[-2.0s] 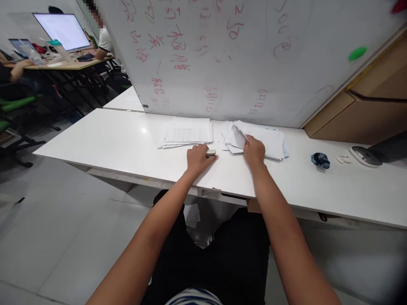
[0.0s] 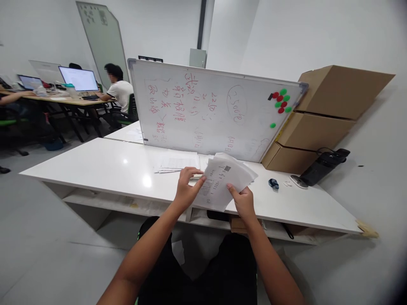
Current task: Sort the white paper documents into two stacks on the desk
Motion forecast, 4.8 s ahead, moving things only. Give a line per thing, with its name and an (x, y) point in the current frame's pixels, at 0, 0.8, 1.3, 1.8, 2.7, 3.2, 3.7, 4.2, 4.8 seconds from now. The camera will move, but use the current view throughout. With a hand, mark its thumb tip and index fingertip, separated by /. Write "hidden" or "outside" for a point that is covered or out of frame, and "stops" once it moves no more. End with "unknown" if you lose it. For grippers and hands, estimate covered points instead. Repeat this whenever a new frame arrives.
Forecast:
bunch of printed papers with QR code: (222, 181) (224, 182) (224, 183) (213, 192) (210, 197) (226, 198) (226, 198) (225, 200) (226, 201)
left hand: (204, 178)/(203, 175) (215, 191)/(219, 182) (215, 187)/(215, 177) (202, 178)/(201, 176) (198, 183)/(200, 184) (208, 188)/(210, 192) (209, 190)/(199, 196) (205, 189)/(199, 182) (206, 189)/(208, 190)
right hand: (229, 184)/(230, 180) (232, 186)/(228, 183) (231, 185)/(227, 182) (232, 182)/(225, 180) (233, 183)/(228, 179) (240, 201)/(239, 198) (241, 204)/(240, 201) stops

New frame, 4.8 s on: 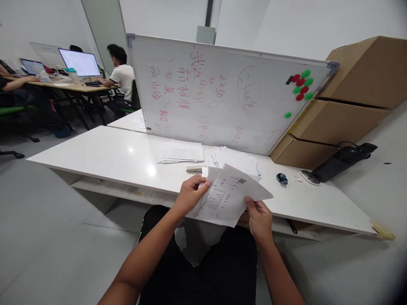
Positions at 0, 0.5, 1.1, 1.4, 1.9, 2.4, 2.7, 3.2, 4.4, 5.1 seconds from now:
bunch of printed papers with QR code: (230, 196) (228, 201) (263, 203) (277, 221) (280, 206) (259, 205) (242, 178) (216, 173) (237, 195) (220, 182)
blank white paper sheet: hidden hidden (227, 162) (241, 152) (235, 159) stops
left hand: (210, 183)/(212, 184) (212, 185)/(205, 190) (208, 158)/(212, 158) (230, 149)/(228, 149) (260, 196)/(257, 205) (236, 194)/(230, 202) (224, 180)/(223, 174) (212, 176)/(210, 172) (206, 160)/(203, 151) (206, 164)/(205, 153)
right hand: (247, 199)/(246, 193) (246, 201)/(244, 198) (272, 211)/(272, 208) (287, 230)/(285, 227) (291, 221)/(288, 216) (274, 216)/(273, 208) (254, 185)/(257, 177) (227, 179)/(228, 173) (246, 208)/(245, 207) (229, 192)/(229, 193)

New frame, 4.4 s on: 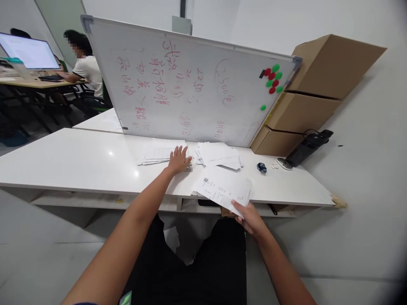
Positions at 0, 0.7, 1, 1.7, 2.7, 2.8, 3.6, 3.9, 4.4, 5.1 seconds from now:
bunch of printed papers with QR code: (223, 188) (205, 177) (203, 177) (213, 145) (167, 150) stops
left hand: (190, 156)/(186, 147) (190, 160)/(189, 149) (192, 163)/(193, 157) (190, 163)/(189, 164) (189, 159)/(187, 163) (189, 158)/(187, 163) (188, 158)/(185, 164) (187, 158)/(185, 165) (200, 156)/(198, 156) (199, 156)/(202, 153)
right hand: (232, 199)/(231, 198) (215, 186)/(215, 186) (212, 186)/(214, 187) (223, 157)/(226, 154) (202, 161)/(209, 151) (204, 163)/(212, 155) (219, 162)/(219, 152) (218, 157)/(218, 155) (219, 160)/(217, 156) (216, 161)/(214, 156)

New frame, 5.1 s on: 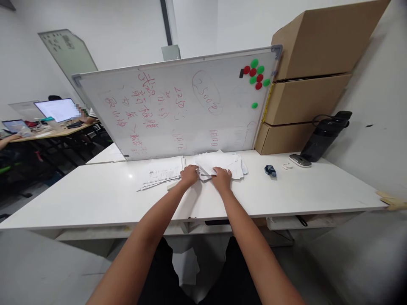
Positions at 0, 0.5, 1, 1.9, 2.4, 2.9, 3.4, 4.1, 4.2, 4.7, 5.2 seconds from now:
bunch of plain white papers: (218, 164) (217, 166) (215, 165) (215, 164) (215, 163) (215, 163) (214, 163) (180, 227) (178, 227) (189, 222) (191, 193)
left hand: (196, 173)/(199, 169) (205, 180)/(203, 177) (204, 182)/(203, 177) (210, 185)/(208, 173) unknown
right hand: (215, 174)/(213, 169) (214, 175)/(212, 169) (218, 176)/(214, 173) (213, 176)/(212, 170) (212, 169)/(213, 172) (213, 170)/(212, 172) (213, 171)/(214, 174) (189, 253)/(173, 241) (192, 265)/(172, 250) (220, 217)/(226, 202) (211, 198)/(219, 181)

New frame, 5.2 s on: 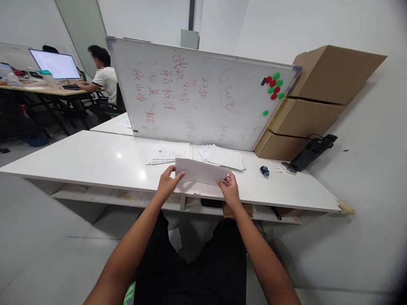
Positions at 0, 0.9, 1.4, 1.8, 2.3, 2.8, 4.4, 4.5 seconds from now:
beige stapler: hidden hidden hidden (190, 163) (186, 182) stops
bunch of plain white papers: (202, 172) (200, 175) (205, 178) (231, 202) (212, 202) (200, 200) (231, 196) (223, 190)
left hand: (184, 171)/(182, 167) (189, 175)/(190, 176) (190, 179)/(192, 182) (191, 160)/(189, 164) (188, 178)/(188, 181) (201, 171)/(199, 166) (193, 162)/(193, 165) (193, 163)/(192, 166)
right hand: (218, 179)/(226, 168) (211, 181)/(210, 180) (214, 188)/(213, 186) (232, 218)/(233, 218) (220, 214)/(219, 217) (208, 206)/(209, 211) (238, 211)/(240, 212) unknown

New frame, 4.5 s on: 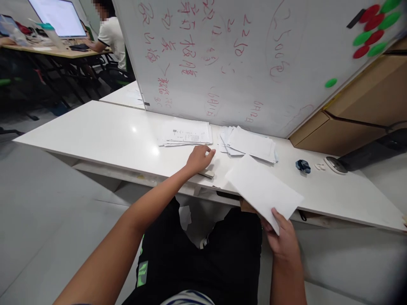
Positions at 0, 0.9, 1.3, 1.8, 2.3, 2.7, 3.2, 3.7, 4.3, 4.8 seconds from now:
beige stapler: (206, 174) (206, 174) (206, 174) (206, 174) (206, 172) (202, 157) (203, 155) (201, 157) (197, 159) (197, 159)
bunch of plain white papers: (248, 186) (191, 133) stops
bunch of white papers with faint lines: (252, 144) (252, 144) (252, 144) (252, 144) (252, 144) (252, 144) (257, 145) (257, 144) (217, 209) (232, 210)
left hand: (214, 149)/(211, 153) (209, 154)/(206, 161) (211, 150)/(206, 157) (224, 155)/(217, 159) (209, 171)/(207, 166) (203, 158)/(205, 152) (203, 157)/(206, 151) (211, 165)/(211, 154) (203, 203)/(205, 202) (202, 200)/(209, 202)

